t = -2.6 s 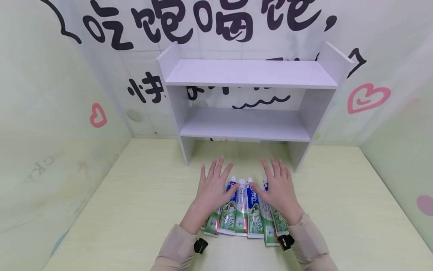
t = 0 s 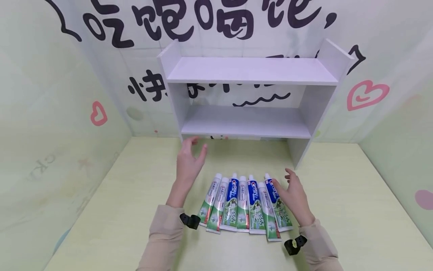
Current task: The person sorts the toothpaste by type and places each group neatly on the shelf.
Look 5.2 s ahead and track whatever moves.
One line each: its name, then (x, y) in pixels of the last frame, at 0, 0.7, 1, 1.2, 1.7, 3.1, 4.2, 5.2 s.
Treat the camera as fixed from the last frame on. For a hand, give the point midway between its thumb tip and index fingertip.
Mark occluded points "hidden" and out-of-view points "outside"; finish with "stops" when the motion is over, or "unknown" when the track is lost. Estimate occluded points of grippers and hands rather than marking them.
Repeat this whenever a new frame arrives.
blue and green Crest toothpaste tube: (278, 204) (278, 204) (278, 204) (278, 204) (278, 204) (277, 203) (278, 208) (281, 193)
left hand: (196, 141) (186, 137) (183, 136) (181, 136) (176, 133) (174, 126) stops
right hand: (272, 174) (275, 180) (275, 183) (274, 185) (273, 189) (268, 198) (268, 200) (272, 186)

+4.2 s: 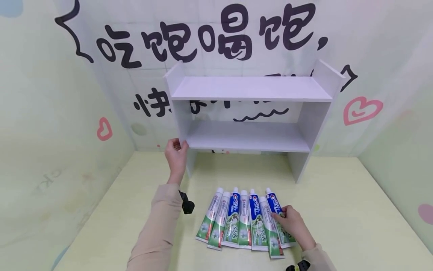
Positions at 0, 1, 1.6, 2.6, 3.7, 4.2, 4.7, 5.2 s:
blue and green Crest toothpaste tube: (279, 218) (283, 204) (285, 195) (286, 182) (290, 162) (293, 149) (296, 138) (296, 123)
right hand: (270, 212) (274, 198) (276, 188) (277, 174) (280, 154) (284, 141) (287, 130) (286, 116)

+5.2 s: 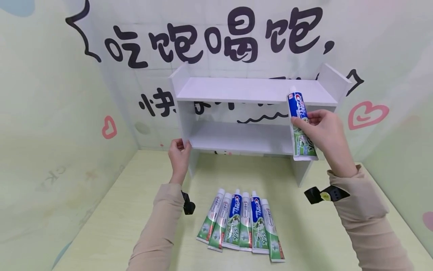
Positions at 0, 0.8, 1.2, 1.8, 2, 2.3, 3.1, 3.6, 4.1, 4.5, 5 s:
blue and green Crest toothpaste tube: (300, 126) (301, 99) (300, 91) (295, 89) stops
right hand: (291, 119) (291, 95) (290, 89) (283, 89) (284, 88) (284, 86) (285, 87) (292, 77) (289, 83) (287, 95) (281, 115)

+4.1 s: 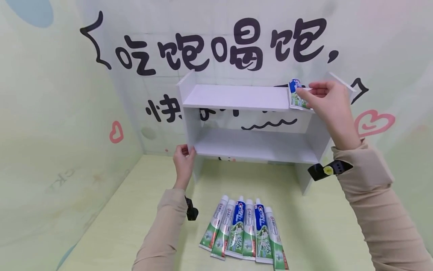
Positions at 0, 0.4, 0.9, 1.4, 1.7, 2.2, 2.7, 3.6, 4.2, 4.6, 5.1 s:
right hand: (294, 90) (291, 101) (286, 121) (280, 138) (279, 148) (275, 162) (275, 176) (268, 202) (263, 217) (264, 219) (264, 222)

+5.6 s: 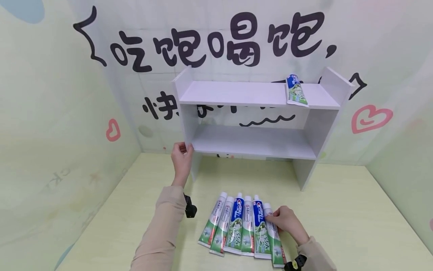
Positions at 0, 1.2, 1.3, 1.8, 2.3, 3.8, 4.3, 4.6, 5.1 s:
slim silver and green toothpaste tube: (273, 236) (280, 207) (280, 205) (282, 192) (282, 179) (285, 148) stops
right hand: (262, 219) (270, 191) (270, 188) (272, 177) (273, 163) (279, 136) (277, 134) (276, 136) (277, 138)

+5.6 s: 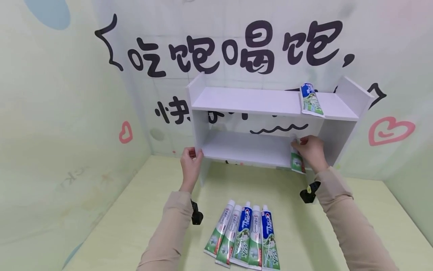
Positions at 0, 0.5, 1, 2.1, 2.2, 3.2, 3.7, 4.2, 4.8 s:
blue and green Crest toothpaste tube: (269, 238) (269, 238) (269, 238) (269, 238) (269, 238) (269, 238) (269, 237) (270, 237) (274, 228)
right hand: (289, 143) (288, 144) (280, 153) (266, 192) (265, 193) (260, 220) (260, 224) (260, 224) (264, 215)

